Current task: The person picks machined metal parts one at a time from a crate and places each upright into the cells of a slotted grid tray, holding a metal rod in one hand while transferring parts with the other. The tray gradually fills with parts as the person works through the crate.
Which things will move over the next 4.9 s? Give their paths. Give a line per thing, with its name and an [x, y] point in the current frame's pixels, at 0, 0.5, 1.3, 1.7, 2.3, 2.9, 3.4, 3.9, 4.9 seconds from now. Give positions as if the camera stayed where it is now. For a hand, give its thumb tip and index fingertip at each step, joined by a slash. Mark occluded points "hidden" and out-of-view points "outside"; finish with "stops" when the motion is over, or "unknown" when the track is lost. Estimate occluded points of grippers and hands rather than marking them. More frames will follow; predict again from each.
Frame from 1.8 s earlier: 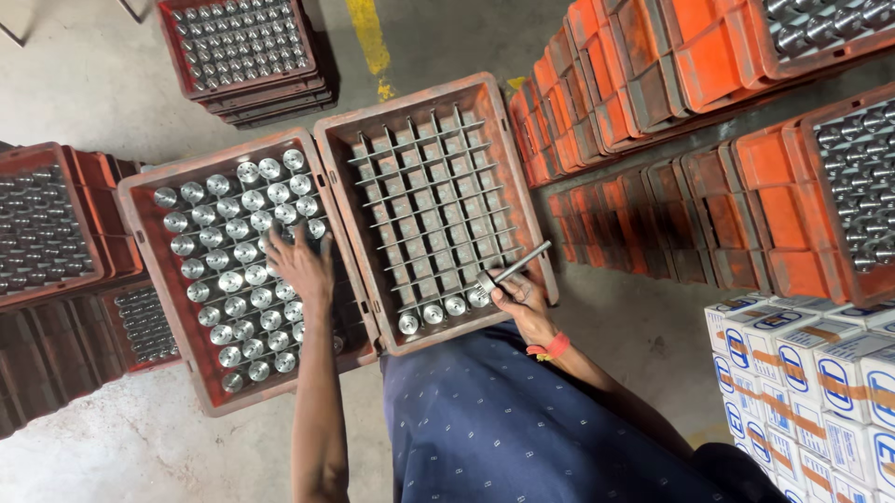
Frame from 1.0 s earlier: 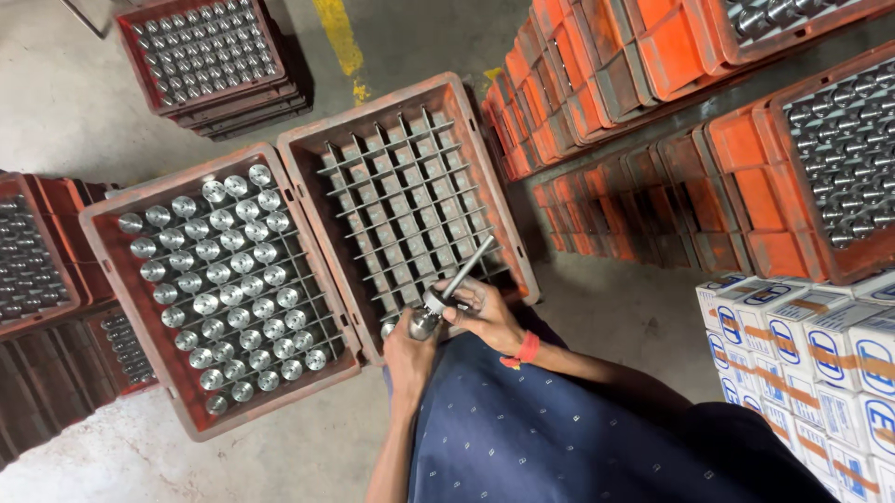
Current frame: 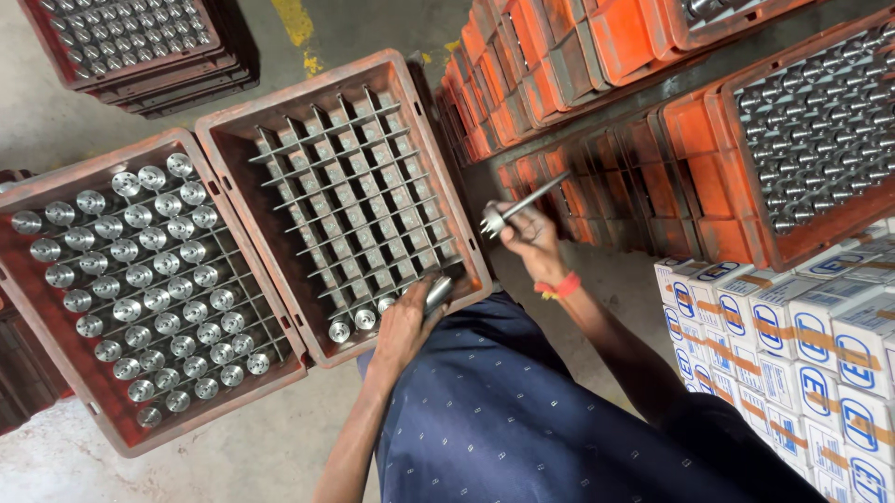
metal rod tool with cylindrical head: [523, 204] [505, 254] [456, 273] [423, 273] [456, 231] [463, 264] [469, 274] [408, 270] [460, 259]
machined steel cylinder: [438, 293] [460, 274] stops
machined steel cylinder: [204, 217] [204, 217] [245, 295] [392, 320] [335, 316] [331, 308] stops
machined steel cylinder: [193, 191] [193, 191] [193, 191] [193, 191] [193, 191] [193, 191] [164, 234] [383, 326] [355, 294]
left hand: [445, 307]/[432, 276] [294, 270]/[285, 264] [293, 282]/[279, 266] [408, 320]/[390, 313] [352, 325]/[324, 303] [224, 214]/[194, 197] [204, 225]/[164, 216] [404, 324]/[391, 318] [319, 294]/[314, 283]
right hand: [499, 233]/[498, 208] [480, 280]/[480, 257] [437, 306]/[434, 281] [409, 316]/[399, 286] [438, 261]/[434, 239] [441, 293]/[441, 272] [447, 301]/[446, 279] [398, 315]/[387, 287] [442, 288]/[440, 268]

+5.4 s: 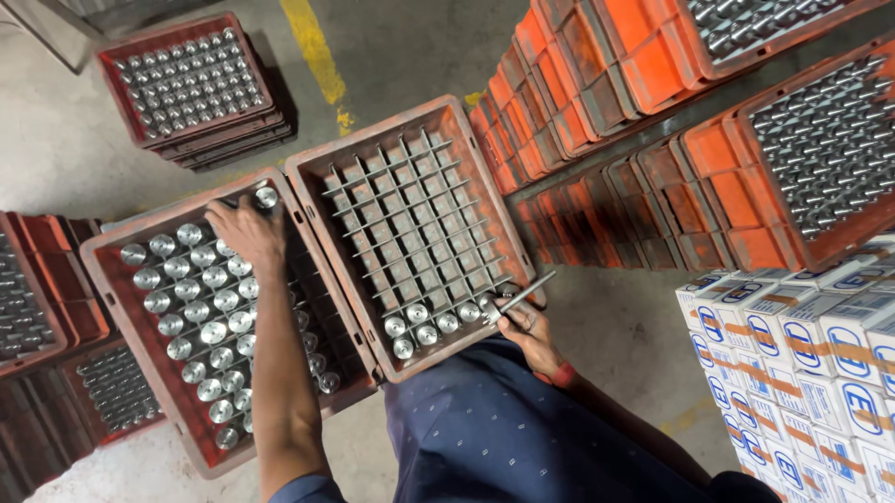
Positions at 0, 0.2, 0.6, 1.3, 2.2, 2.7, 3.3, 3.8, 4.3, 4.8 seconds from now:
metal rod tool with cylindrical head: [520, 296] [523, 300] [475, 283] [488, 261] [475, 284] [470, 285] [487, 277] [509, 268] [480, 284] [470, 289]
machined steel cylinder: [266, 197] [250, 219] [399, 319] [440, 330] [437, 302] stops
machined steel cylinder: [316, 363] [316, 363] [316, 363] [316, 363] [318, 361] [389, 333] [469, 325] [457, 292] stops
machined steel cylinder: [329, 381] [329, 381] [329, 381] [329, 381] [329, 381] [329, 381] [329, 381] [329, 381] [329, 371] [337, 336]
left hand: [287, 190]/[243, 187] [273, 218]/[231, 213] [414, 312]/[400, 319] [455, 335]/[427, 322] [336, 361]/[300, 360] [414, 322]/[405, 325] [485, 332]/[461, 323] [426, 342]/[424, 333] [346, 376]/[318, 369] [373, 327]/[365, 338]
right hand: [500, 321]/[497, 303] [505, 325]/[501, 306] [464, 321]/[456, 299] [477, 293]/[470, 273] [462, 315]/[455, 299] [459, 323]/[449, 301] [483, 312]/[470, 290] [495, 296]/[491, 277] [467, 316]/[460, 297] [457, 326]/[449, 305]

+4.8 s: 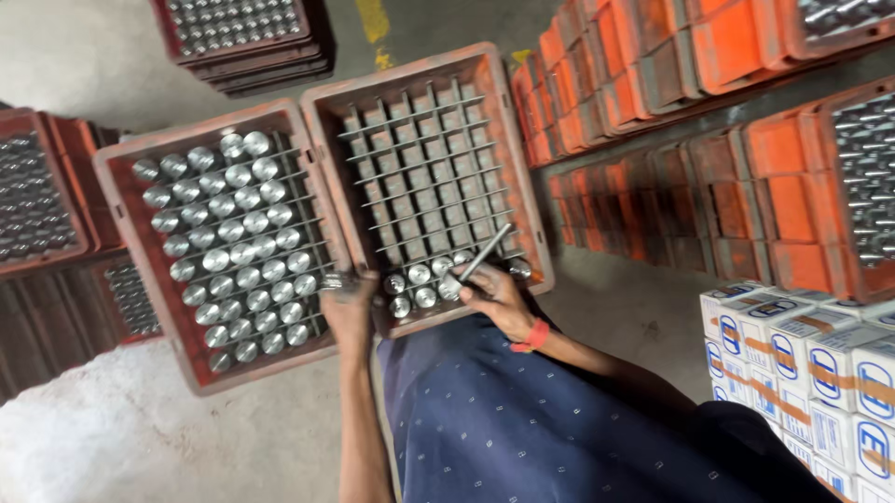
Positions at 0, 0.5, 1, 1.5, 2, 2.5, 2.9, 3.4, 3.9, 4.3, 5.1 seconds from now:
metal rod tool with cylindrical head: [480, 258] [503, 259] [561, 208] [539, 247] [494, 263] [472, 249] [514, 237] [559, 231] [508, 250] [477, 258] [475, 259]
machined steel cylinder: [337, 284] [476, 294] [482, 264] [487, 252] stops
machined steel cylinder: [305, 285] [305, 285] [305, 285] [305, 285] [269, 307] [435, 293] [477, 286] [512, 245] stops
machined steel cylinder: [298, 261] [298, 261] [298, 261] [298, 261] [298, 261] [298, 261] [298, 261] [298, 261] [302, 260] [312, 306] [457, 299]
left hand: [376, 280]/[367, 290] [486, 303]/[473, 278] [485, 282]/[470, 249] [335, 298]/[317, 292] [288, 308]/[259, 295] [452, 296]/[436, 285] [492, 295]/[469, 277] [459, 286]/[460, 277] [321, 266]/[294, 253] [337, 298]/[342, 288] [474, 305]/[452, 293]
right hand: [460, 294]/[456, 271] [489, 295]/[482, 269] [534, 237]/[533, 214] [518, 275]/[516, 254] [477, 294]/[472, 273] [454, 290]/[449, 264] [502, 272]/[494, 249] [532, 257]/[534, 236] [488, 279]/[487, 258] [461, 290]/[457, 271] [468, 301]/[457, 271]

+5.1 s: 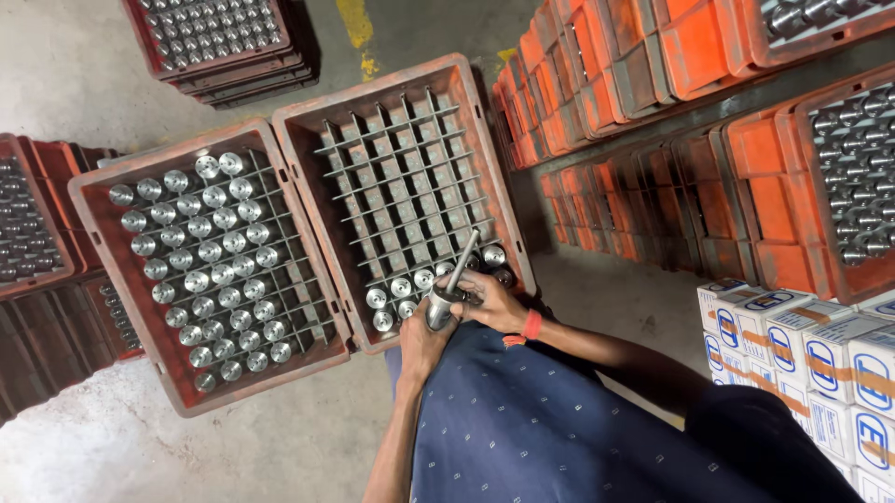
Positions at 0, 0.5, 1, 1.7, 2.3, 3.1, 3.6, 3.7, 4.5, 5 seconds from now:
metal rod tool with cylindrical head: [459, 268] [508, 228] [488, 256] [463, 259] [512, 236] [506, 262] [487, 267] [473, 261] [478, 256] [568, 199]
machined steel cylinder: [438, 313] [365, 282] stops
machined steel cylinder: [266, 256] [266, 256] [276, 253] [422, 311] [408, 295] [360, 252] stops
machined steel cylinder: [257, 233] [257, 233] [257, 233] [257, 233] [257, 233] [261, 232] [231, 293] [309, 296] [444, 296] [383, 271]
left hand: [460, 315]/[438, 302] [372, 310]/[378, 283] [296, 246]/[270, 241] [442, 307]/[427, 298] [428, 304]/[397, 280] [286, 235]/[252, 221] [267, 294]/[244, 272] [343, 277]/[338, 279] [460, 312]/[439, 301] [407, 280]/[379, 255]
right hand: [453, 311]/[442, 281] [486, 256]/[487, 235] [467, 281]/[467, 261] [446, 301]/[441, 274] [489, 268]/[486, 244] [482, 287]/[481, 267] [466, 291]/[466, 272] [454, 292]/[452, 271] [461, 290]/[453, 269] [559, 218]/[574, 227]

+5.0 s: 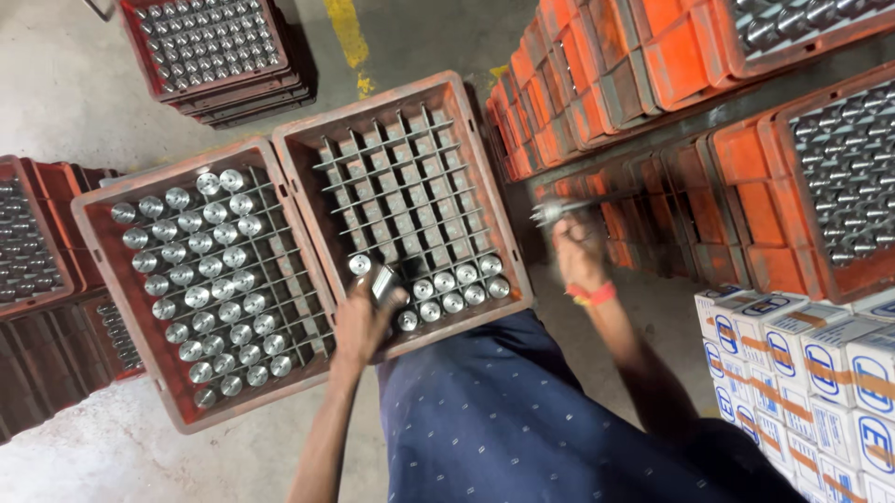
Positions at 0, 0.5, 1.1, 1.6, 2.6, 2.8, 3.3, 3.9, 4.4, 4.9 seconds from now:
metal rod tool with cylindrical head: [562, 208] [505, 269] [486, 279] [496, 277] [571, 235] [568, 250] [532, 259] [515, 271] [460, 258] [461, 252]
machined steel cylinder: [382, 282] [351, 243] stops
machined steel cylinder: [249, 225] [249, 225] [255, 226] [424, 317] [386, 283] [381, 281] [392, 276] stops
machined steel cylinder: [240, 204] [240, 204] [240, 204] [240, 204] [240, 204] [240, 204] [240, 204] [242, 215] [402, 308] [433, 305]
left hand: [406, 291]/[377, 267] [350, 254]/[349, 241] [284, 220]/[246, 217] [442, 310]/[418, 299] [388, 304]/[372, 276] [377, 311]/[367, 279] [264, 211]/[226, 192] [275, 215]/[235, 199] [420, 304]/[406, 298] [452, 317]/[429, 303]
right hand: [554, 227]/[569, 235] [512, 272]/[498, 264] [467, 271]/[455, 293] [464, 279]/[458, 273] [538, 237]/[530, 229] [537, 251]/[528, 244] [514, 243]/[496, 258] [491, 262]/[476, 269] [424, 262]/[420, 254] [433, 256]/[430, 247]

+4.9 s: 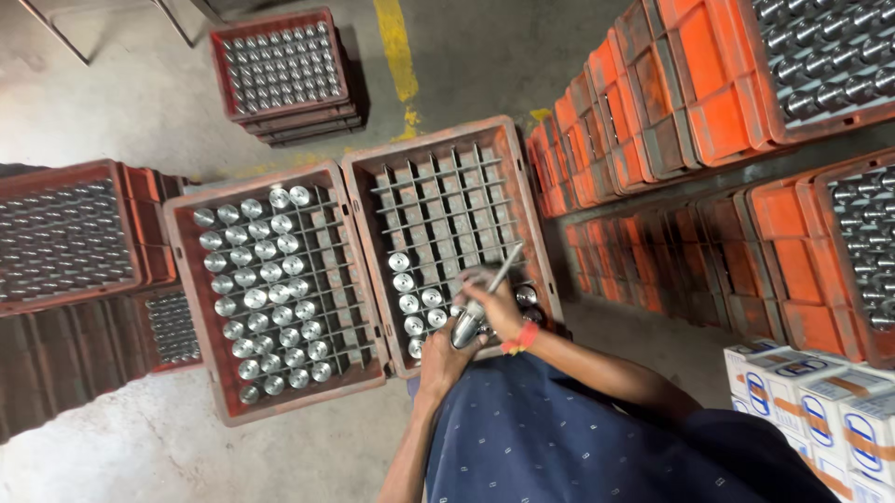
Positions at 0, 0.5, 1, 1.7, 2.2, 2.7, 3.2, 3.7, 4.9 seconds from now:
metal rod tool with cylindrical head: [495, 281] [557, 256] [546, 273] [552, 271] [500, 242] [497, 263] [544, 273] [544, 307] [498, 306]
machined steel cylinder: [466, 328] [428, 279] stops
machined steel cylinder: [299, 196] [299, 196] [299, 196] [304, 198] [453, 291] [470, 310] [418, 257] stops
machined steel cylinder: [278, 197] [278, 197] [278, 197] [278, 197] [278, 197] [278, 197] [278, 197] [282, 197] [474, 347]
left hand: [482, 342]/[460, 327] [430, 273]/[426, 262] [342, 261]/[326, 251] [325, 197]/[292, 183] [466, 293]/[452, 277] [488, 324]/[467, 297] [412, 279]/[418, 252] [302, 198]/[260, 186] [494, 353]/[476, 331]
right hand: [469, 282]/[466, 273] [527, 243]/[522, 234] [562, 244]/[542, 250] [524, 251]/[511, 255] [467, 242]/[463, 234] [468, 266]/[462, 260] [516, 262]/[514, 255] [543, 280]/[527, 292] [464, 317]/[460, 312]

